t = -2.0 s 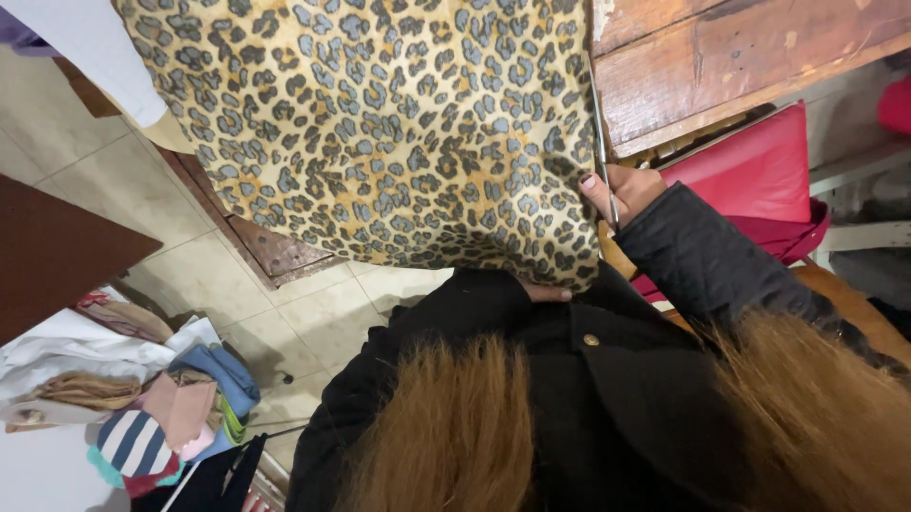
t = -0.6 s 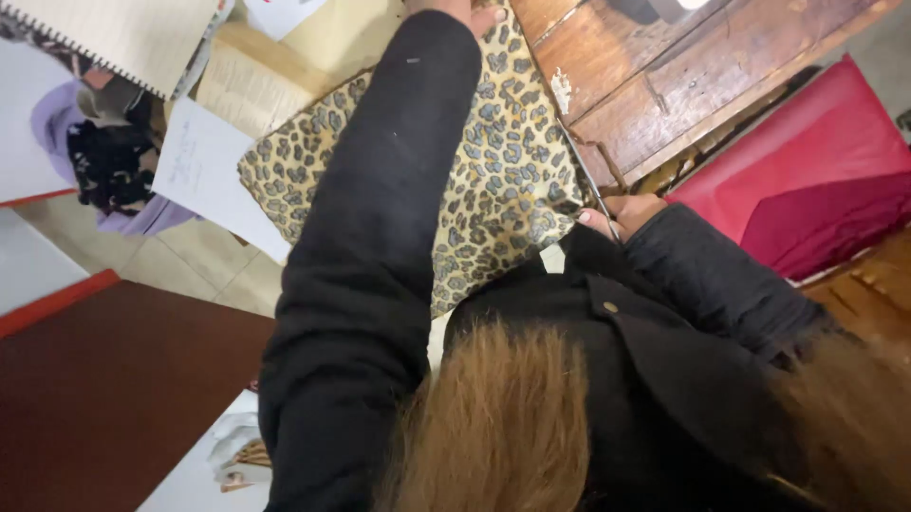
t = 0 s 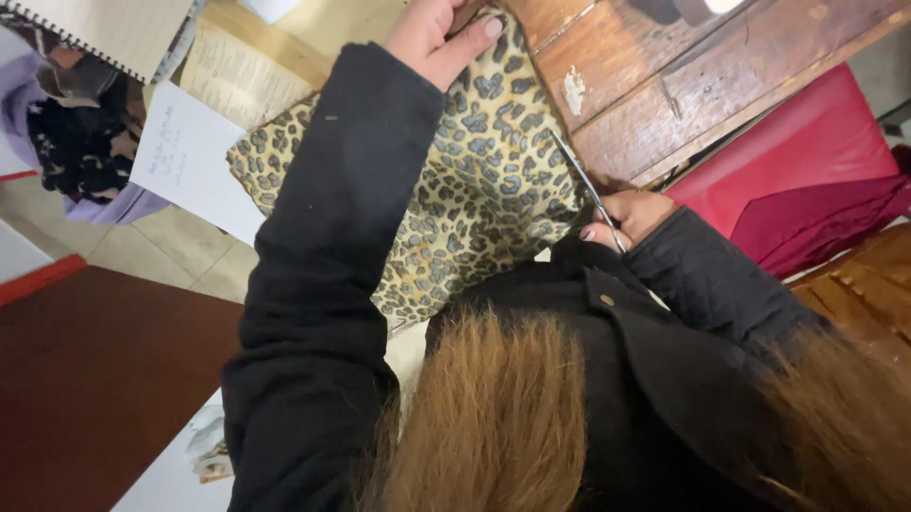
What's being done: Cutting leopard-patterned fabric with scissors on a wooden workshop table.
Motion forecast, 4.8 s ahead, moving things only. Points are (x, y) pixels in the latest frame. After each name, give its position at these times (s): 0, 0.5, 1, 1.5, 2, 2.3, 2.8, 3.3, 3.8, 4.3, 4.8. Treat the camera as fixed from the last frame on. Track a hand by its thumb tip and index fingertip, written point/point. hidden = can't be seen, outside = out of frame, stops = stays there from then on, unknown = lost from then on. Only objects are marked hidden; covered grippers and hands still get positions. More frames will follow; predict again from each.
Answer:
leopard-print fabric: (448, 178) (441, 181) (440, 177) (439, 185) (434, 189) (433, 191) (429, 195) (427, 197) (426, 198) (423, 198) (428, 204)
metal scissors: (591, 192) (586, 190) (588, 186) (584, 181) (579, 171) (578, 168) (564, 162) (561, 157) (548, 143) (546, 138) (540, 123)
left hand: (497, 25)/(510, 0) (483, 19)/(487, 1) (484, 20)/outside (486, 35)/(487, 17) (470, 37)/(468, 19) (472, 40)/(471, 19) (465, 40)/(466, 24) (465, 42)/(468, 33) (462, 53)/(462, 47) (462, 59)/(462, 53) (470, 73)/(469, 68)
right hand: (586, 235)/(597, 227) (584, 235)/(595, 233) (587, 235)/(603, 233) (582, 226)/(598, 218) (581, 221)/(592, 214) (578, 218)/(591, 207) (555, 210)/(580, 192) (551, 205)/(575, 185) (538, 193)/(558, 167) (539, 190)/(553, 164) (533, 182)/(554, 149)

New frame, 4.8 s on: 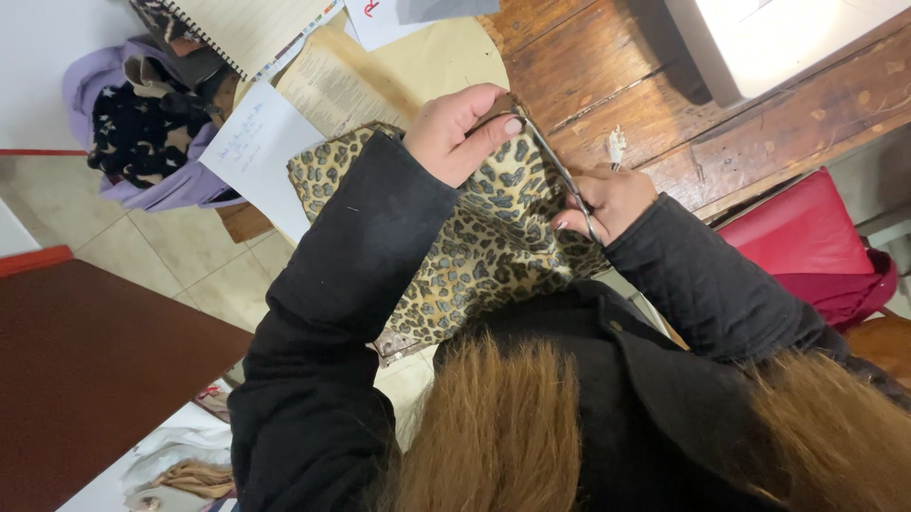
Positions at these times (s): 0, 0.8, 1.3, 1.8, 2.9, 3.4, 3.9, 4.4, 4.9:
leopard-print fabric: (463, 230) (464, 237) (460, 239) (463, 240) (380, 270) (413, 181) (415, 172) (385, 203) (386, 200)
metal scissors: (567, 178) (569, 165) (575, 169) (631, 105) (655, 145) (592, 200) (591, 208) (617, 190) (599, 245)
left hand: (518, 126)/(516, 122) (526, 142)/(532, 137) (519, 133)/(523, 124) (529, 140)/(531, 134) (191, 281)/(205, 262) unknown
right hand: (554, 227)/(575, 202) (560, 219)/(582, 192) (566, 222)/(589, 204) (595, 174)/(605, 178) (600, 242)/(607, 229) (554, 255)/(560, 252) (562, 244)/(563, 241) (589, 235)/(590, 233) (598, 275)/(599, 273)

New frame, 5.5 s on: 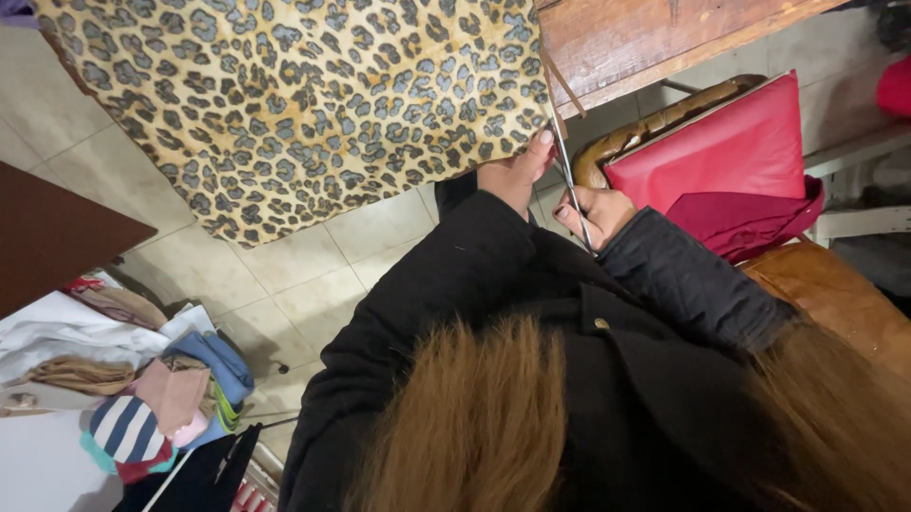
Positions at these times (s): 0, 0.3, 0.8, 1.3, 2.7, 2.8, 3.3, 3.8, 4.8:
leopard-print fabric: (306, 92) (306, 95) (304, 99) (307, 94) (315, 94) (314, 92) (323, 86) (322, 72) (332, 79)
metal scissors: (568, 174) (566, 175) (567, 174) (566, 161) (575, 161) (575, 157) (580, 150) (582, 146) (584, 143)
left hand: (545, 138)/(542, 127) (544, 138)/(541, 128) (544, 137)/(542, 130) (546, 141)/(545, 139) (542, 154)/(543, 147) (544, 159)/(548, 154) (549, 164)/(554, 161) (553, 170)/(560, 166) (553, 194)/(560, 190)
right hand: (559, 212)/(565, 215) (556, 214)/(568, 219) (557, 219)/(569, 222) (555, 202)/(566, 210) (562, 194)/(577, 204) (561, 189)/(573, 196) (564, 181)/(573, 191) (568, 185)/(572, 194) (571, 184)/(574, 190)

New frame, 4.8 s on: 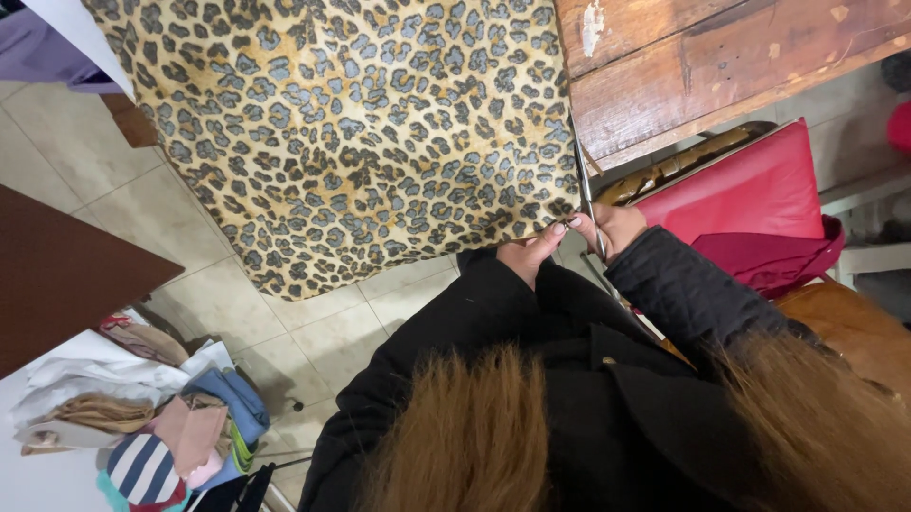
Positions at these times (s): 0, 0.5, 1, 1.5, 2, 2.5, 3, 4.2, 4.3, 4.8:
leopard-print fabric: (356, 128) (356, 128) (363, 128) (368, 130) (370, 130) (375, 134) (375, 133) (379, 137) (382, 135) (389, 112)
metal scissors: (584, 182) (583, 174) (584, 171) (586, 170) (588, 170) (591, 167) (593, 170) (595, 166) (595, 164) (590, 152)
left hand: (557, 228)/(563, 225) (553, 241)/(555, 224) (554, 246)/(555, 229) (554, 264)/(554, 241) (552, 266)/(555, 240) (555, 281)/(558, 258) (553, 280)/(558, 258) (550, 283)/(555, 272) (550, 281)/(556, 273) (524, 278)/(533, 267)
right hand: (573, 219)/(576, 224) (568, 205)/(574, 208) (571, 208)/(571, 212) (570, 201)/(573, 205) (573, 200)/(574, 208) (571, 195)/(574, 194) (575, 195)/(575, 201) (574, 188)/(576, 195) (574, 189)/(576, 195) (574, 184)/(578, 187)

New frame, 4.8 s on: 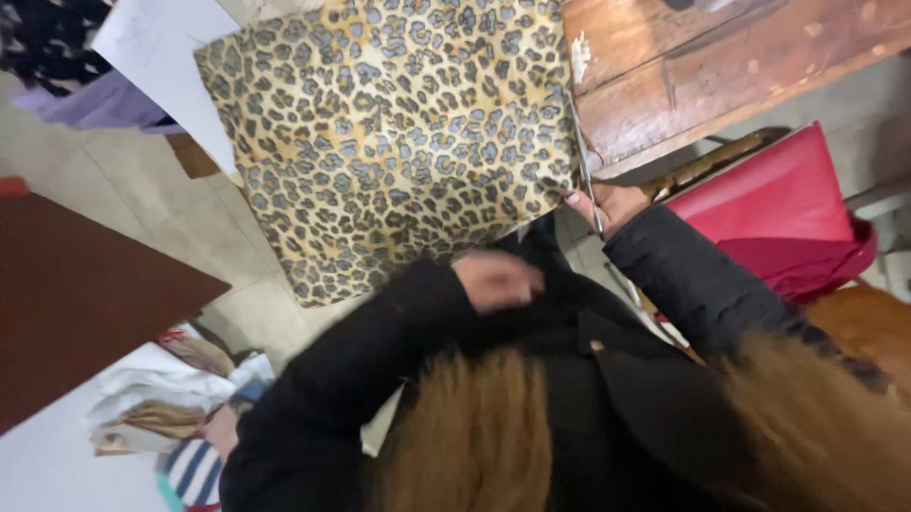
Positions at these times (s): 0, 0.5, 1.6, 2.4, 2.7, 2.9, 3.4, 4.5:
leopard-print fabric: (391, 142) (460, 157) (445, 173) (437, 187) (436, 186) (435, 188) (434, 198) (440, 200)
metal scissors: (585, 168) (593, 189) (593, 196) (584, 181) (585, 182) (584, 180) (580, 165) (578, 150)
left hand: (526, 292)/(536, 281) (531, 47)/(513, 14) (529, 23)/(532, 17) (525, 47)/(531, 41) (518, 49)/(507, 46) (516, 47)/(506, 42) (519, 55)/(516, 47) (517, 66)/(517, 54)
right hand: (570, 199)/(576, 202) (577, 220)/(590, 221) (579, 240)/(593, 227) (571, 230)/(591, 211) (574, 232)/(592, 215) (575, 232)/(593, 216) (568, 217)/(590, 198) (564, 203)/(587, 180)

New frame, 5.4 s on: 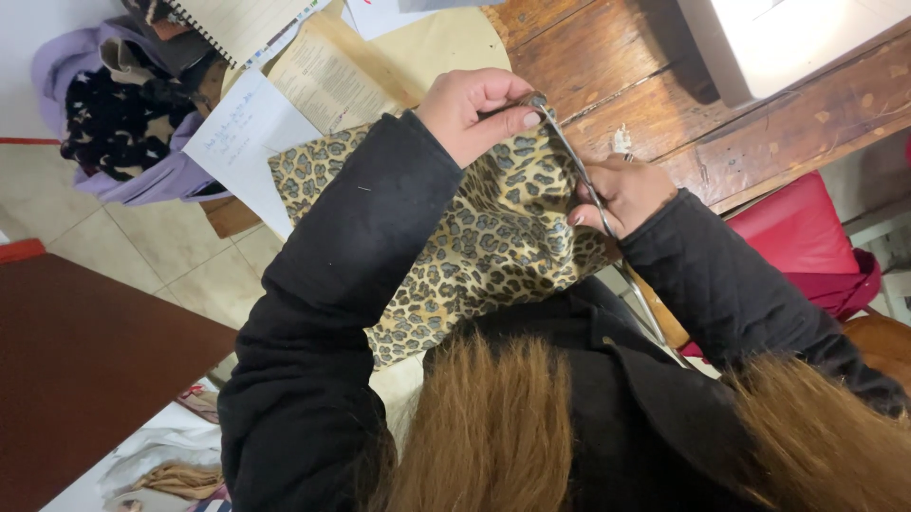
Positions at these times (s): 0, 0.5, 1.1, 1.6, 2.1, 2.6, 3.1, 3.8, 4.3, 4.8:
leopard-print fabric: (458, 235) (457, 235) (464, 237) (468, 239) (473, 230) (498, 231) (463, 216) (441, 129) (388, 136) (393, 143)
metal scissors: (582, 174) (583, 172) (582, 160) (602, 111) (682, 91) (761, 155) (740, 124) outside hidden hidden
left hand: (533, 120)/(538, 107) (532, 120)/(539, 106) (543, 130)/(542, 130) (551, 144)/(554, 131) (435, 184)/(436, 144) (326, 261)/(323, 248) (248, 208)/(246, 201) (238, 94)/(236, 97) (149, 68)/(146, 66) (371, 167)/(353, 129)
right hand: (570, 222)/(584, 195) (573, 221)/(587, 199) (574, 212)/(593, 192) (571, 178)/(583, 146) (615, 167)/(624, 160) (691, 196)/(705, 196) (670, 145)/(680, 146) outside unknown

